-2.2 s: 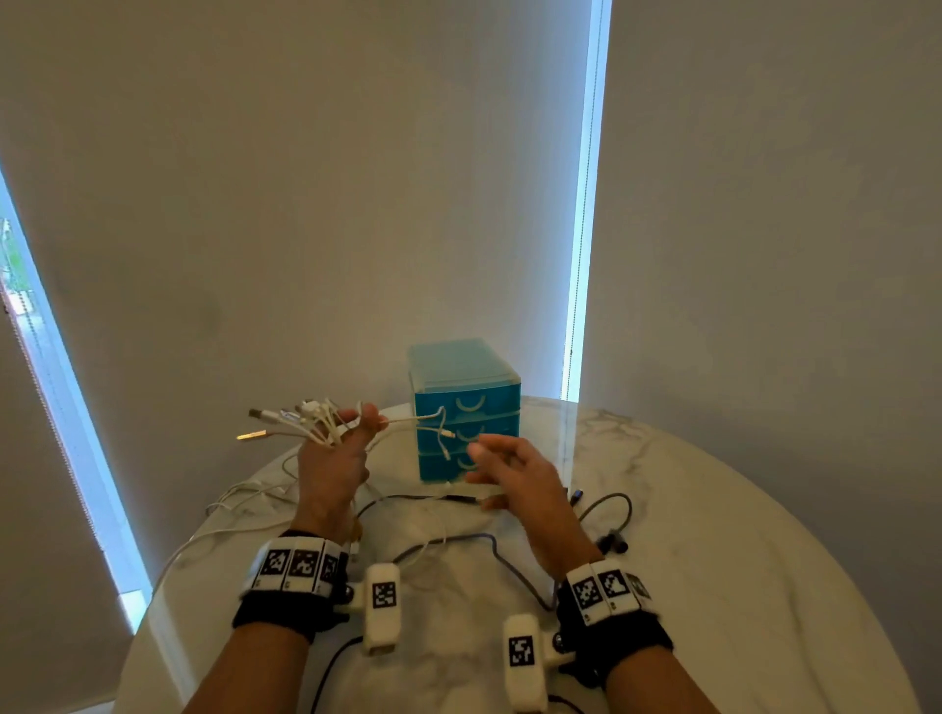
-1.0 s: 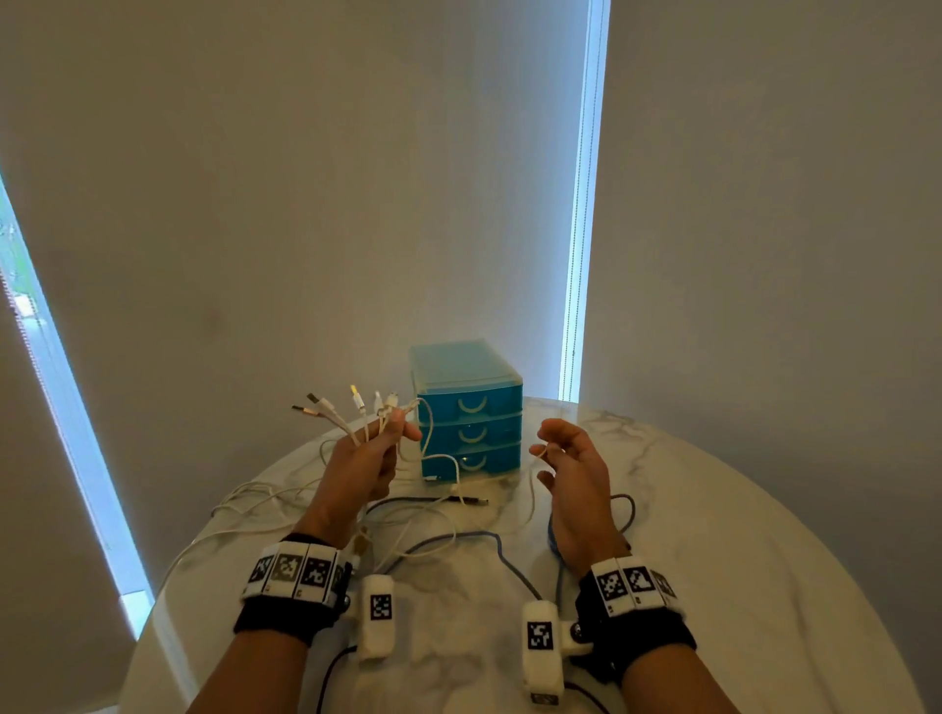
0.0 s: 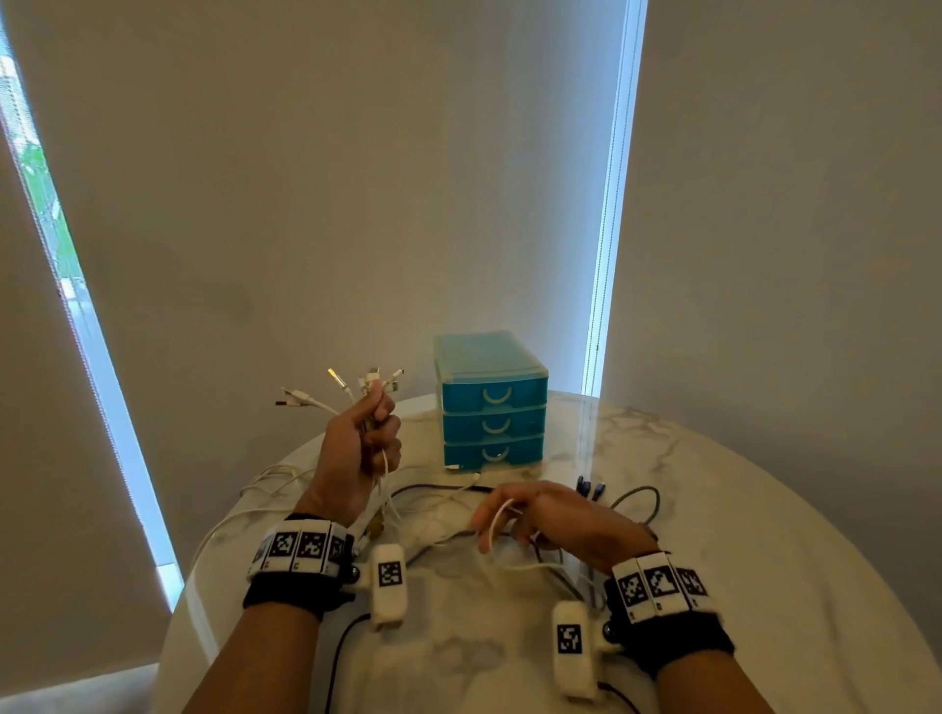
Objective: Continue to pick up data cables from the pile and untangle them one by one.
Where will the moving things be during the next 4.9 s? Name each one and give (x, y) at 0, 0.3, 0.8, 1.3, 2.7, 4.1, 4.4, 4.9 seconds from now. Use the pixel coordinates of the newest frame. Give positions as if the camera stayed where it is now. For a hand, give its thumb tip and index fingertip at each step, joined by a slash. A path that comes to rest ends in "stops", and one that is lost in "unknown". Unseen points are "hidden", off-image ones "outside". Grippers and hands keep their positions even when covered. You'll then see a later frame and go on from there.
bundle of white data cables: (358, 396) (375, 398) (395, 401) (339, 408) (398, 402) (358, 389) (371, 387) (327, 375)
white data cable: (497, 537) (491, 502) (451, 515) (467, 456) (489, 476) (432, 454) (442, 452) (501, 433)
left hand: (377, 384)/(380, 419) (398, 391)/(395, 426) (417, 391)/(425, 423) (386, 396)/(389, 396) (429, 392)/(447, 414) (422, 389)/(430, 397) (430, 400)/(435, 416) (368, 356)/(391, 364)
right hand: (520, 516)/(480, 521) (528, 452)/(488, 460) (441, 464)/(438, 496) (498, 461)/(478, 444) (486, 446)/(465, 459) (440, 453)/(444, 481) (453, 467)/(455, 469) (500, 374)/(501, 382)

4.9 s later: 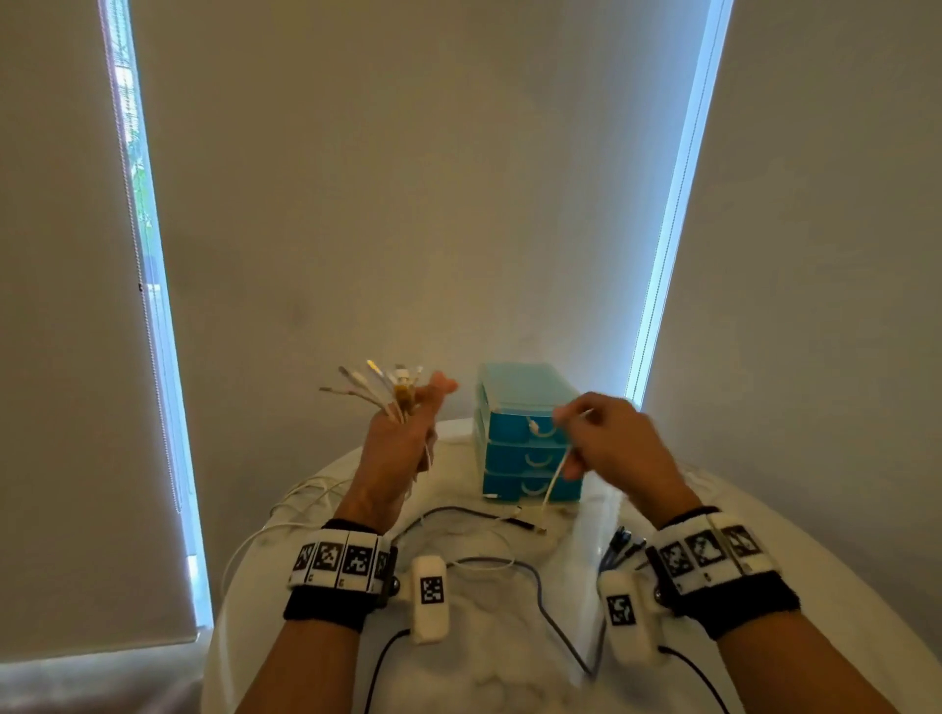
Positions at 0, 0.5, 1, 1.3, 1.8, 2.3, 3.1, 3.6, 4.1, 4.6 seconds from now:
bundle of white data cables: (393, 395) (284, 403) (378, 388) (462, 441) (478, 463) (479, 449) (428, 433) (512, 466) (484, 446) (505, 462)
white data cable: (556, 471) (536, 444) hidden hidden hidden hidden hidden hidden hidden hidden
white data cable: (497, 537) (497, 537) (497, 537) (497, 537) (497, 537) (526, 509) (561, 475) (589, 505) (555, 485) (578, 483)
left hand: (435, 381)/(452, 390) (313, 369)/(337, 391) (406, 382)/(415, 408) (476, 458)/(479, 484) (496, 486)/(494, 497) (479, 479)/(479, 487) (463, 427)/(446, 462) (545, 450)/(554, 488) (528, 455)/(535, 460) (535, 472)/(546, 485)
right hand: (558, 411)/(557, 419) (675, 377)/(667, 374) (487, 418)/(482, 416) (435, 453)/(483, 384) (509, 405)/(470, 421) (471, 428)/(466, 416) (609, 448)/(607, 439) (605, 481)/(592, 459) (584, 514)/(573, 494) (629, 472)/(609, 468)

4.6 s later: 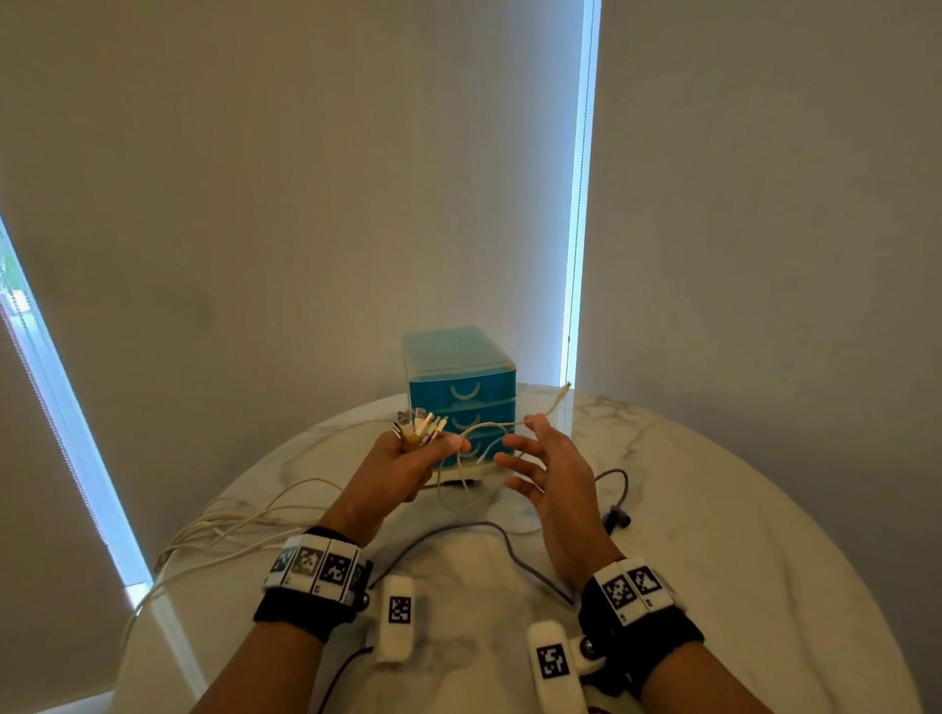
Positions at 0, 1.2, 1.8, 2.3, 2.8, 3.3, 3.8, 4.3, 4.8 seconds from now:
bundle of white data cables: (419, 430) (419, 440) (420, 430) (411, 425) (259, 428) (394, 423) (424, 431) (410, 417) (331, 397)
white data cable: (489, 439) (494, 430) (471, 462) (454, 499) (465, 422) (495, 467) (499, 461) (480, 424) (434, 426)
left hand: (451, 435)/(464, 446) (447, 446)/(457, 459) (452, 423)/(452, 446) (447, 415)/(449, 426) (286, 392)/(296, 403) (440, 404)/(447, 442) (477, 437)/(481, 451) (453, 420)/(460, 437) (377, 394)/(387, 400)
right hand: (542, 419)/(526, 419) (576, 413)/(563, 396) (488, 450)/(484, 437) (458, 463)/(475, 453) (558, 424)/(563, 437) (503, 434)/(490, 414) (497, 439)/(484, 413) (530, 447)/(522, 416) (467, 452)/(454, 455)

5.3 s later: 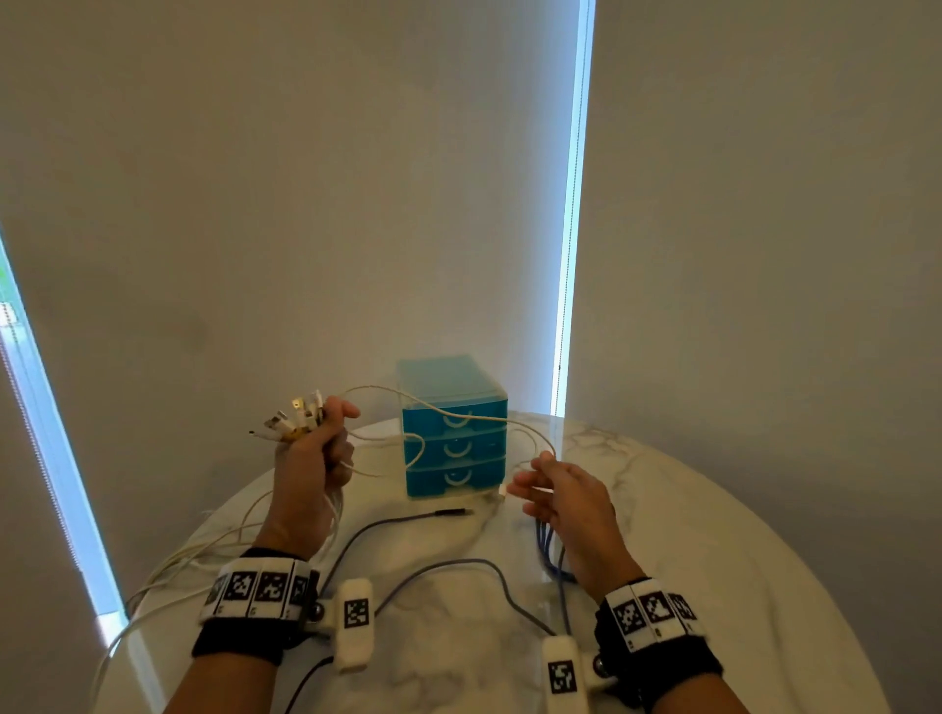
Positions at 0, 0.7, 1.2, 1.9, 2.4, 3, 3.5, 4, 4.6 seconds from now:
bundle of white data cables: (299, 421) (267, 421) (367, 441) (392, 452) (368, 469) (384, 479) (366, 453) (433, 510) (363, 437)
white data cable: (449, 417) (339, 380) hidden hidden hidden hidden hidden hidden hidden
dark multi-head charging cable: (523, 596) (523, 596) (523, 596) (523, 596) (457, 518) (509, 542) (483, 551) (481, 565) (468, 566)
left hand: (334, 408)/(350, 416) (289, 386)/(317, 428) (395, 431)/(385, 472) (418, 466)/(406, 490) (402, 472)/(383, 497) (421, 472)/(400, 523) (418, 456)/(415, 477) (463, 544)/(435, 551) (397, 408)/(388, 456)
right hand: (549, 457)/(530, 468) (331, 376)/(336, 360) (445, 460)/(439, 450) (453, 453)/(440, 440) (491, 502)/(482, 493) (506, 446)/(498, 432) (466, 487)/(447, 501) (520, 464)/(521, 454) (473, 459)/(446, 477)

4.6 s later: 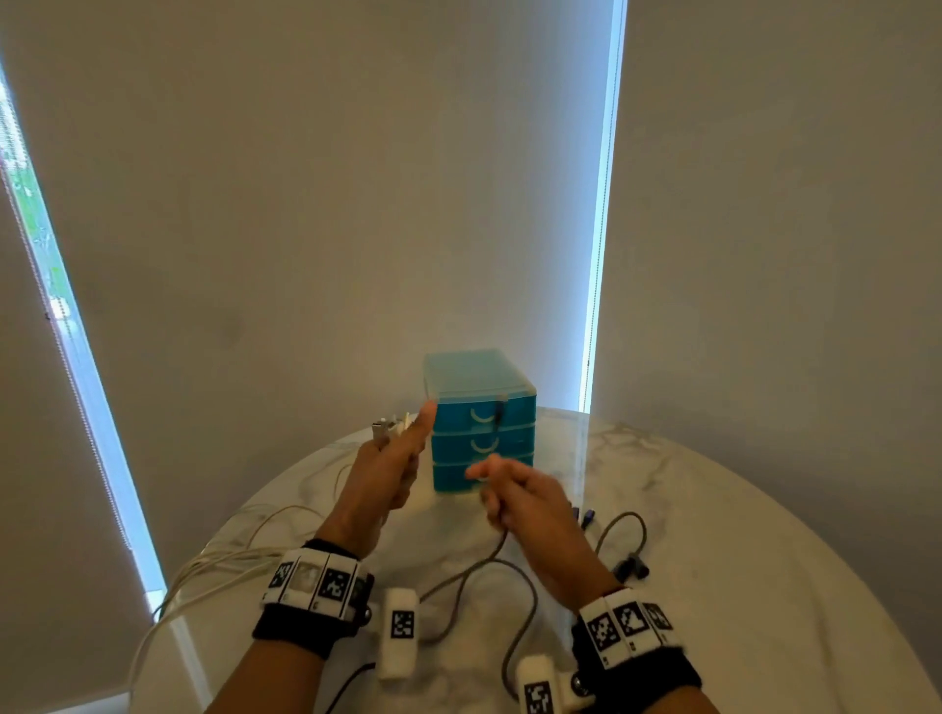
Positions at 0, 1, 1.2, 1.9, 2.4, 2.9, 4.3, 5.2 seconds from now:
bundle of white data cables: (391, 431) (311, 424) (287, 421) (422, 443) (295, 420) (389, 439) (373, 421) (340, 419)
dark multi-head charging cable: (497, 567) (508, 491) (525, 569) (477, 532) (452, 517) (507, 446) (440, 441) (500, 399)
left hand: (425, 403)/(415, 451) (336, 395)/(347, 413) (308, 394)/(323, 417) (459, 443)/(459, 461) (327, 389)/(348, 398) (431, 424)/(441, 440) (439, 425)/(414, 426) (375, 406)/(376, 429)
right hand: (501, 456)/(473, 474) (515, 464)/(530, 510) (517, 472)/(532, 510) (500, 475)/(494, 451) (476, 563)/(482, 542) (566, 436)/(548, 434) (489, 475)/(473, 505) (634, 434)/(641, 426)

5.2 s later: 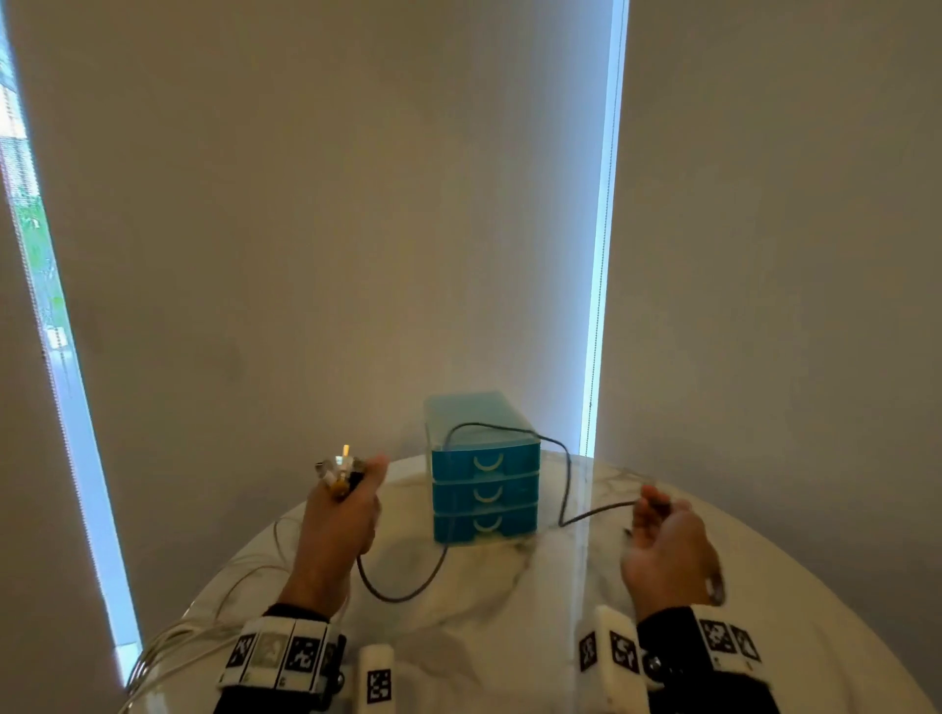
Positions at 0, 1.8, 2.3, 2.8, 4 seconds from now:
bundle of white data cables: (340, 471) (468, 488) (515, 548) (503, 549) (501, 531)
dark multi-head charging cable: (508, 456) hidden hidden hidden (391, 591)
left hand: (377, 457)/(377, 481) (491, 524)/(476, 527) (543, 592)/(482, 570) (491, 553)/(452, 547) (403, 464)/(394, 441)
right hand: (643, 487)/(649, 478) (458, 578)/(453, 520) unknown

